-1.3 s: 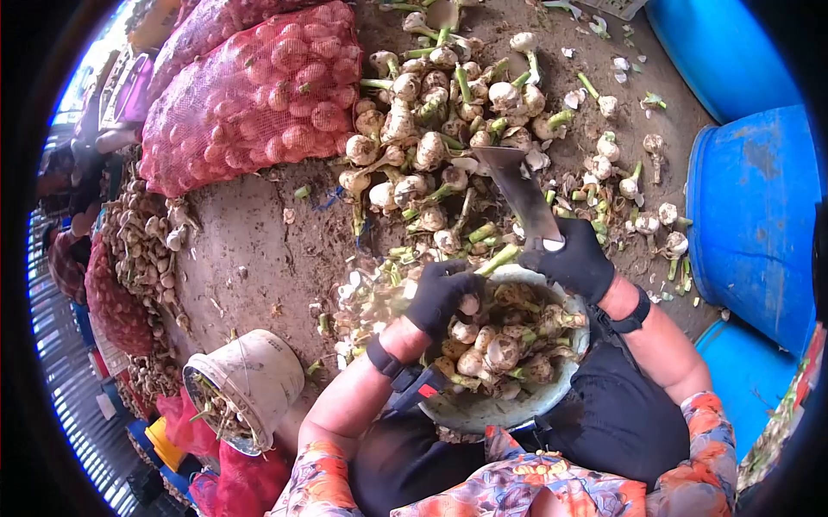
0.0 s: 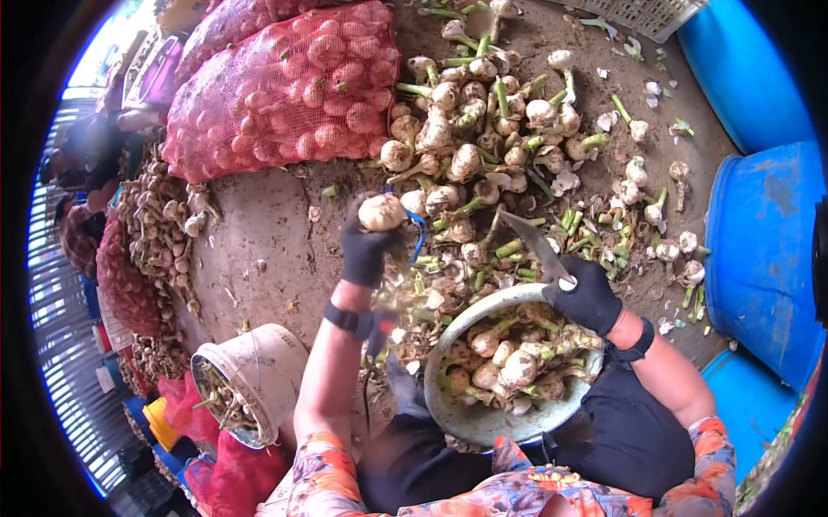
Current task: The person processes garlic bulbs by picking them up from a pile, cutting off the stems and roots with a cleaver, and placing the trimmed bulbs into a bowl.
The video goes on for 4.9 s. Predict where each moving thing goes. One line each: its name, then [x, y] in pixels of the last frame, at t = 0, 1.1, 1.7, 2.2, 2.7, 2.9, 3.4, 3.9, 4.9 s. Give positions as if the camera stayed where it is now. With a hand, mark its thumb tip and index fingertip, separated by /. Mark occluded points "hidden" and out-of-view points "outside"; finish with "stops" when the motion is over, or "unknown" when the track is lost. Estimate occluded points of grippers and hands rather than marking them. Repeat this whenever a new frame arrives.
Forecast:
metal cleaver: [537, 246] [563, 223] [553, 217] [543, 238] [553, 232] [553, 232] [558, 224] [560, 229] [488, 319]
large garlic bulb with stem: [380, 213] [484, 256] [496, 337] [501, 377] hidden hidden hidden hidden hidden
dirty garlic bulb with stem: [442, 200] [442, 200] [442, 200] [442, 200] [429, 210] [424, 213] [202, 395] hidden hidden
round garlic bulb with long stem: [396, 155] [396, 155] [396, 155] [396, 155] [396, 155] [396, 155] [396, 155] [396, 155] [473, 274]
left hand: [399, 232]/[385, 196] [501, 280]/[505, 261] [510, 322]/[512, 315] [519, 333]/[523, 304] [441, 196]/[436, 179] [432, 227]/[430, 210] [208, 385]/[193, 377] [316, 261]/[300, 240] [497, 304]/[471, 248]
right hand: [548, 289]/[553, 280] [554, 280]/[561, 272] [560, 281]/[565, 266] [557, 291]/[560, 282] [555, 285]/[567, 278] [556, 284]/[565, 277] [563, 280]/[565, 269] [561, 281]/[568, 273] [535, 312]/[542, 296]

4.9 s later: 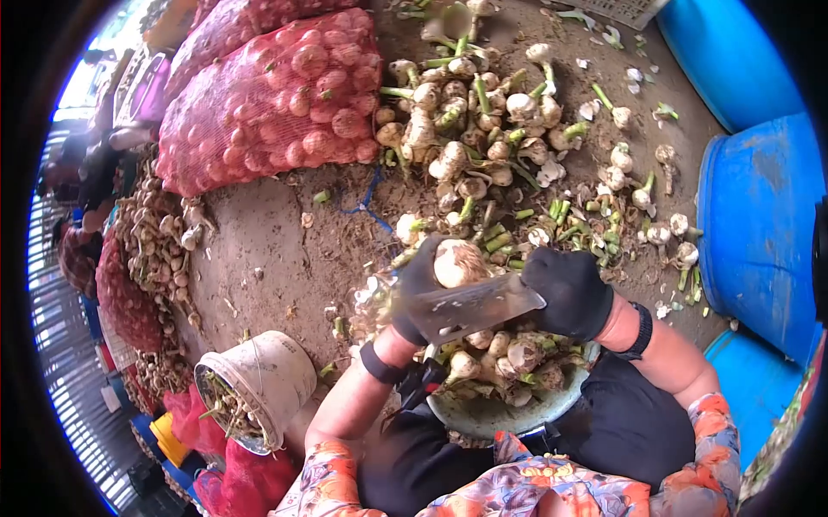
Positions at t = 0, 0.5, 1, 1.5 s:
metal cleaver: [476, 308] [494, 304] [526, 231] [536, 219]
round garlic bulb with long stem: [458, 264] [496, 278] [475, 276] [475, 309]
left hand: [484, 293]/[456, 239] [507, 318]/[495, 277] [501, 302]/[484, 258] [457, 285]/[491, 269]
right hand: [522, 298]/[528, 282] [534, 293]/[535, 281] [541, 274]/[547, 268] [541, 285]/[539, 270]

